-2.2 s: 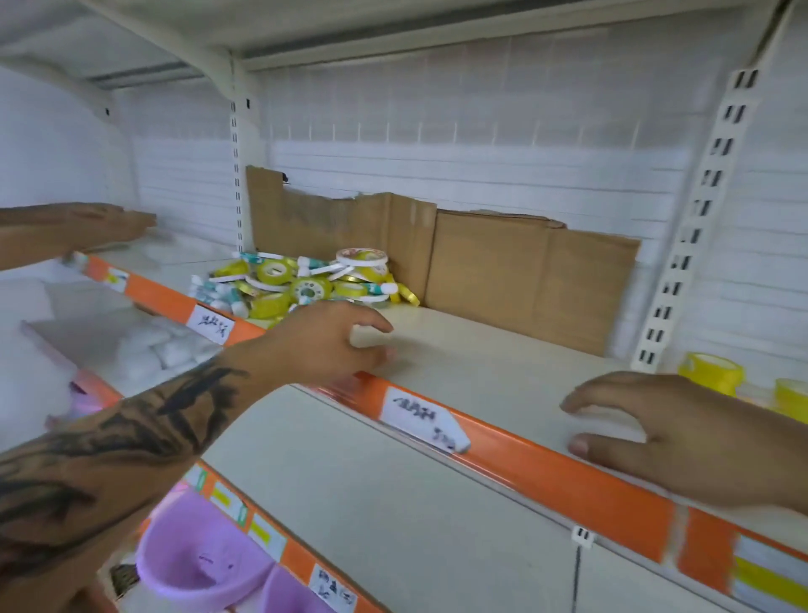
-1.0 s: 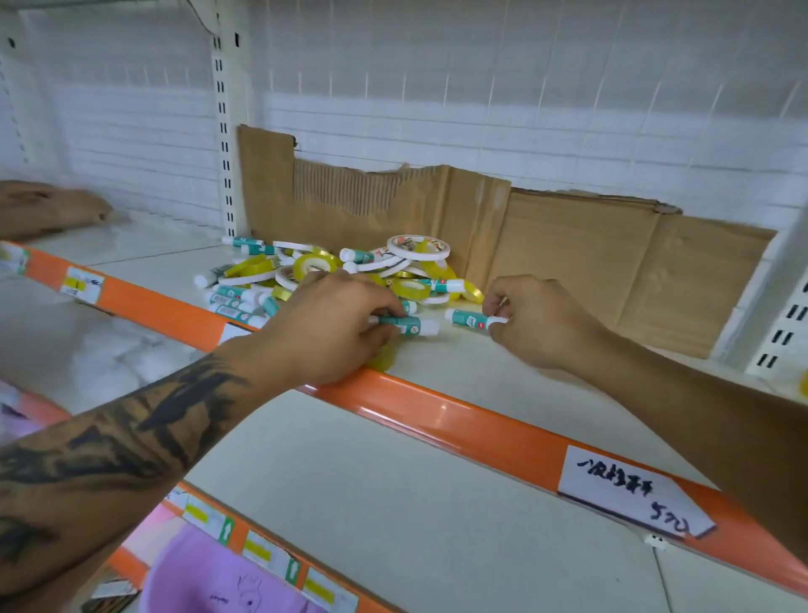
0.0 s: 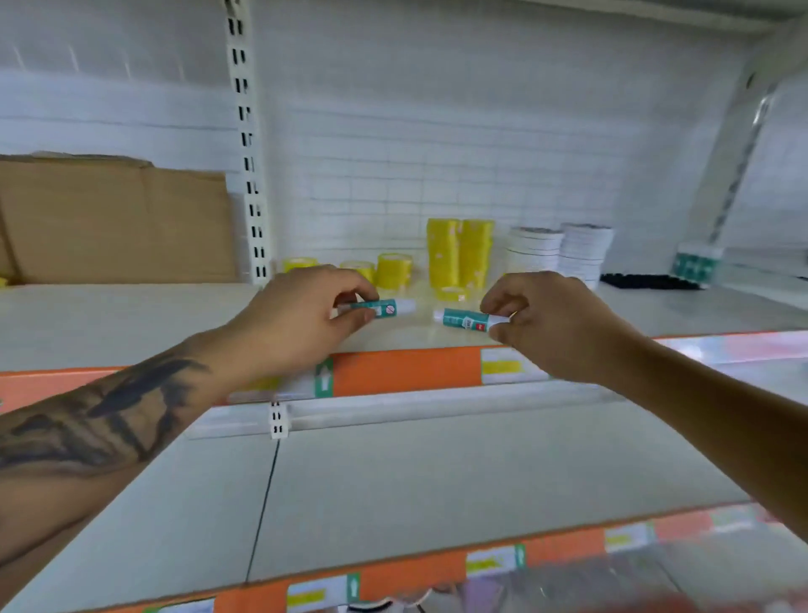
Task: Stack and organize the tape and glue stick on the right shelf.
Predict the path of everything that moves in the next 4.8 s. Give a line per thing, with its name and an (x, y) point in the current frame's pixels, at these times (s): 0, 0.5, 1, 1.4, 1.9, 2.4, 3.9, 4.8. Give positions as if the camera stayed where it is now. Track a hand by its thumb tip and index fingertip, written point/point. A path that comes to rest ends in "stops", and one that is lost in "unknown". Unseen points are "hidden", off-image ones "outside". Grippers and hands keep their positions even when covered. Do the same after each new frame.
green and white glue stick: (380, 308) (580, 290) (628, 284) (658, 280) (714, 232) (688, 257) hidden (683, 262)
green and white glue stick: (470, 320) (660, 317) (683, 298) (692, 295) (692, 295) (692, 295) (683, 291) (707, 258)
left hand: (380, 307)/(378, 303) (577, 290)/(577, 288) (630, 283)/(631, 283) (653, 279)/(657, 277) (730, 254)/(699, 248) (723, 290)/(680, 275) (669, 292)/(670, 287) (731, 300)/(688, 276)
right hand: (491, 327)/(479, 314) (692, 320)/(678, 312) (707, 297)/(697, 289) (702, 275)/(704, 267) (722, 204)/(726, 204) (690, 237)/(686, 236) (707, 252)/(708, 254) (705, 241)/(709, 234)

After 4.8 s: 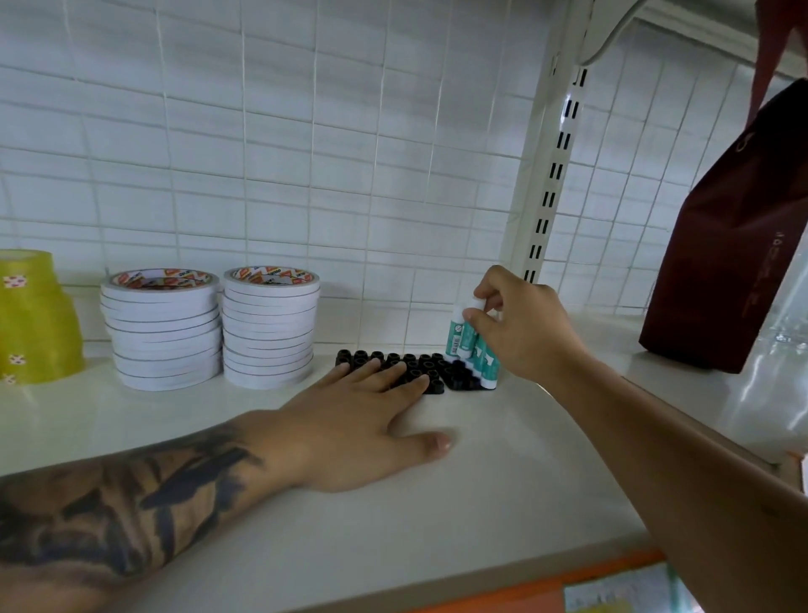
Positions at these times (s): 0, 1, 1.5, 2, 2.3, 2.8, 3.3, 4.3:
left hand: (448, 438)/(430, 369) (447, 431)/(429, 359) (149, 495)/(198, 408) unknown
right hand: (468, 310)/(477, 298) (472, 345)/(467, 308) (303, 504)/(348, 416) unknown

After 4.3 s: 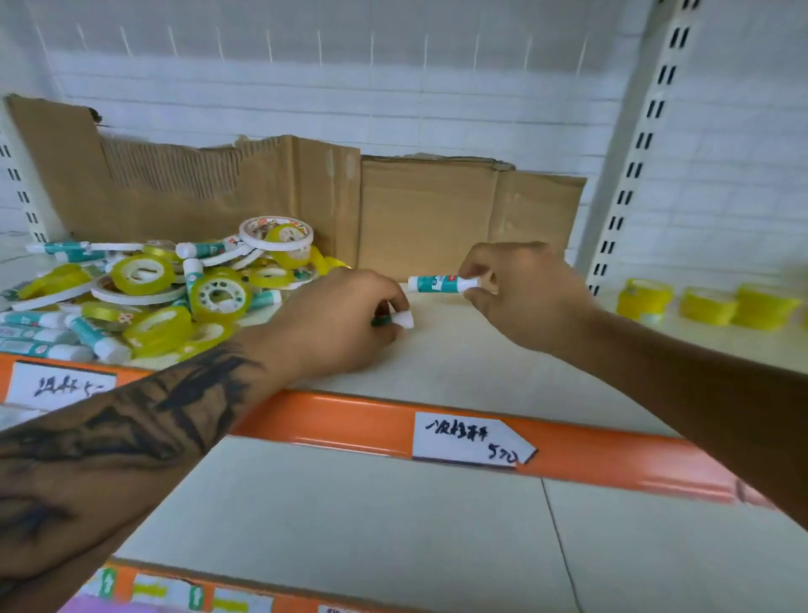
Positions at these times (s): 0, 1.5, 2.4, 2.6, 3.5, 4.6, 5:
green and white glue stick: (393, 319) outside outside outside outside hidden hidden
green and white glue stick: (443, 284) outside outside outside outside outside outside
left hand: (401, 324)/(407, 315) outside outside outside outside outside outside
right hand: (470, 282)/(461, 276) outside outside outside outside outside outside

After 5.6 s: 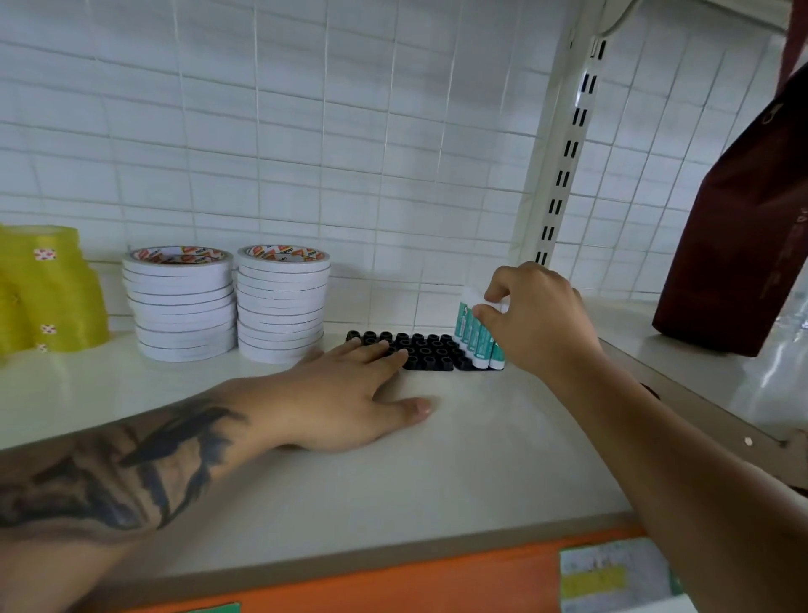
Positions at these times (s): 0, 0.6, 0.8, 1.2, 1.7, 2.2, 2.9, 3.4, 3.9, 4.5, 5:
left hand: (429, 405)/(408, 347) (406, 398)/(407, 343) (290, 428)/(305, 375) outside unknown
right hand: (480, 304)/(490, 299) (452, 301)/(460, 274) (377, 360)/(365, 314) outside unknown

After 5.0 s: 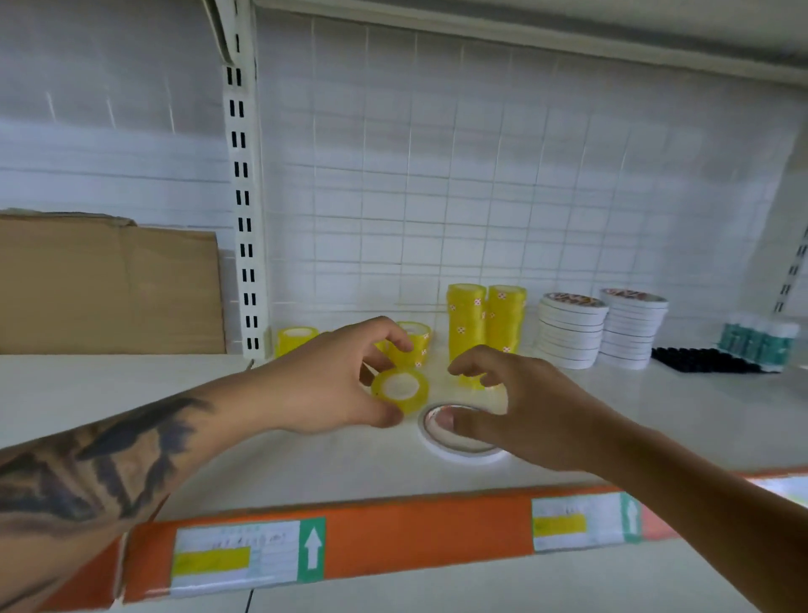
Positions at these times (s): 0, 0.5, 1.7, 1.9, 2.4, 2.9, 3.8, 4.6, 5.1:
small yellow tape roll: (400, 389) (476, 340) (515, 370) stops
white double-sided tape roll: (462, 431) (472, 425) (476, 385) (518, 373) (626, 295) (582, 293) hidden hidden hidden
left hand: (409, 425)/(415, 354) (492, 370)/(494, 294) (488, 421)/(475, 354) (521, 410)/(514, 334) (643, 408)/(616, 315) (607, 454)/(586, 397) (575, 425)/(540, 362) outside outside
right hand: (437, 421)/(446, 371) (497, 360)/(494, 338) (511, 386)/(499, 357) (547, 402)/(524, 371) (633, 310)/(630, 302) (585, 298)/(592, 296) (557, 321)/(540, 297) outside/(46, 386) outside

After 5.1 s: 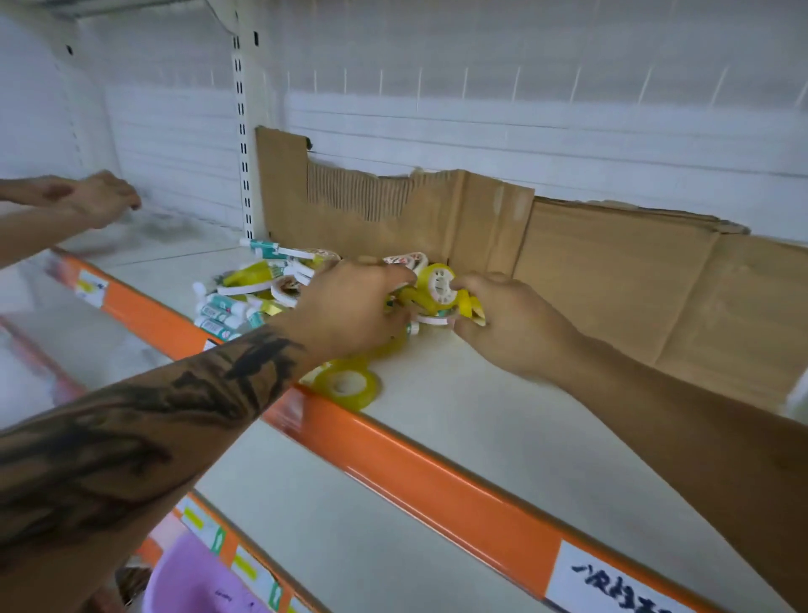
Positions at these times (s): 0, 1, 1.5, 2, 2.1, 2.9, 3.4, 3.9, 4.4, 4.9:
thin yellow tape roll: (465, 303) (414, 304) (555, 363) outside outside hidden hidden hidden hidden outside
yellow tape roll with white spoked core: (437, 284) (442, 285) (669, 379) outside outside outside outside outside outside outside
left hand: (410, 313)/(413, 286) (397, 305)/(398, 296) (558, 371)/(555, 364) outside outside outside outside outside outside unknown
right hand: (450, 320)/(449, 288) (427, 309)/(442, 271) (672, 423)/(638, 352) outside outside unknown

